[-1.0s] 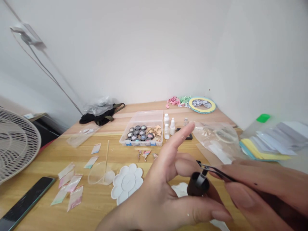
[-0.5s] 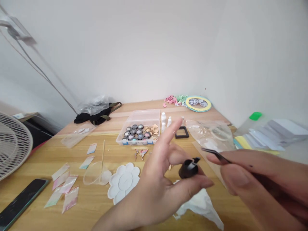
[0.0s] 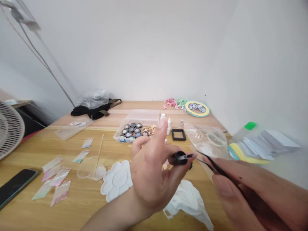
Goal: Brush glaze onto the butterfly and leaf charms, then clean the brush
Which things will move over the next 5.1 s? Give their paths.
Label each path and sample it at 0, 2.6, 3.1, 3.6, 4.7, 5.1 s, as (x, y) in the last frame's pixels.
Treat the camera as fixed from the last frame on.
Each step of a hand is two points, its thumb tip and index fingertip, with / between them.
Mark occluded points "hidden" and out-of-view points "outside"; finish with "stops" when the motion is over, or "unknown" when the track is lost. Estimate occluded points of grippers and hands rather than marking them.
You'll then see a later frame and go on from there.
black-handled glaze brush: (179, 158) (188, 168) (187, 167) (180, 172) (167, 181) (163, 178)
curved metal tweezers: hidden (228, 171) (240, 156) (250, 144) (208, 192) (209, 194)
left hand: (194, 154)/(183, 110) (206, 185)/(184, 118) (213, 185)/(187, 120) (190, 157)/(202, 130) (172, 170)/(176, 166) (164, 164)/(172, 161)

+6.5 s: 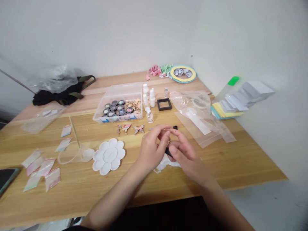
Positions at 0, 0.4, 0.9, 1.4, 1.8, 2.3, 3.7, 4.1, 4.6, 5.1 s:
black-handled glaze brush: (169, 151) (189, 127) (183, 121) (181, 123) (181, 119) (178, 121) (180, 123) (177, 129) (179, 128) (187, 127)
left hand: (169, 132)/(172, 128) (161, 131)/(162, 125) (157, 136)/(158, 130) (156, 136)/(155, 127) (156, 136)/(154, 127) (156, 137)/(155, 128) (156, 138)/(157, 130) (157, 138)/(159, 133) (159, 139)/(160, 134) (160, 141)/(163, 132)
right hand: (166, 147)/(164, 132) (186, 118)/(184, 115) (178, 113)/(177, 113) (176, 115)/(175, 114) (173, 119)/(172, 116) (172, 122)/(171, 123) (174, 125)/(173, 128) (170, 128)/(169, 130) (174, 123)/(171, 123) (182, 119)/(180, 120)

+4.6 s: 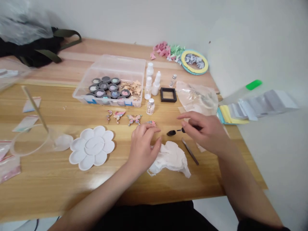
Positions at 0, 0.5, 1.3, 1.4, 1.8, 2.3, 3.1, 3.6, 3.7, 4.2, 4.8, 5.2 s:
black-handled glaze brush: (187, 130) (193, 128) (192, 129) (192, 131) (191, 140) (153, 166) (151, 167) (149, 166) (149, 168) (151, 164) (149, 171) (148, 170)
left hand: (158, 137)/(160, 132) (160, 140)/(166, 131) (156, 141)/(162, 130) (156, 141)/(161, 130) (169, 141)/(171, 137) (131, 122)/(156, 129) (133, 123)/(157, 130) (130, 122)/(155, 130) stops
right hand: (182, 123)/(176, 121) (190, 118)/(186, 118) (188, 119)/(183, 120) (188, 120)/(183, 121) (184, 126)/(177, 129) (152, 158)/(144, 148) (150, 158)/(141, 148) (148, 157)/(139, 149) (148, 157)/(139, 149) (149, 155)/(141, 145) (146, 162)/(135, 151) (144, 162)/(136, 150)

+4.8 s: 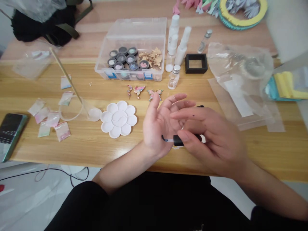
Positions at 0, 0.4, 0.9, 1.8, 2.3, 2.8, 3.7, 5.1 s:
black-handled glaze brush: (180, 140) (177, 139) (179, 135) (181, 139) (180, 135) (185, 128) hidden hidden
right hand: (175, 131)/(162, 120) (172, 132)/(162, 119) (177, 126)/(167, 124) (179, 135)/(172, 120) (178, 129)/(172, 116) (182, 122)/(176, 118) unknown

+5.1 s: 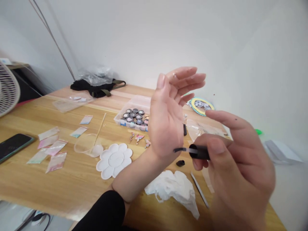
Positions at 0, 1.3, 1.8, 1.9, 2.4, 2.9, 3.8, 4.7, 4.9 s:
black-handled glaze brush: (198, 152) (250, 145) (250, 145) (251, 145) (256, 150) (243, 156) (214, 154) (220, 158) (219, 157)
right hand: (215, 136)/(213, 113) (244, 118)/(222, 108) (250, 117)/(223, 108) (251, 116)/(225, 107) (262, 118)/(234, 108) (255, 124)/(229, 111) (220, 142)/(229, 118) (226, 148)/(217, 141) (223, 148)/(233, 118)

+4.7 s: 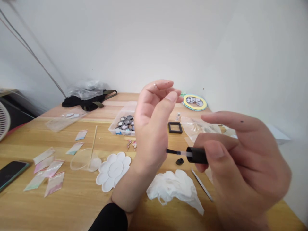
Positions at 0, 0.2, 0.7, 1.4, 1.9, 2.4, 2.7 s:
black-handled glaze brush: (196, 155) (197, 154) (195, 151) (199, 157) (198, 162) stops
left hand: (175, 82)/(171, 87) (175, 85)/(172, 88) (178, 85)/(174, 89) (178, 84)/(174, 89) (179, 81)/(174, 88) (175, 92)/(176, 88) (173, 91)/(174, 90)
right hand: (202, 144)/(192, 139) (201, 145)/(202, 116) (202, 139)/(195, 123) (202, 147)/(198, 161) (197, 151)/(198, 162) (201, 152)/(201, 163) (199, 153)/(202, 159)

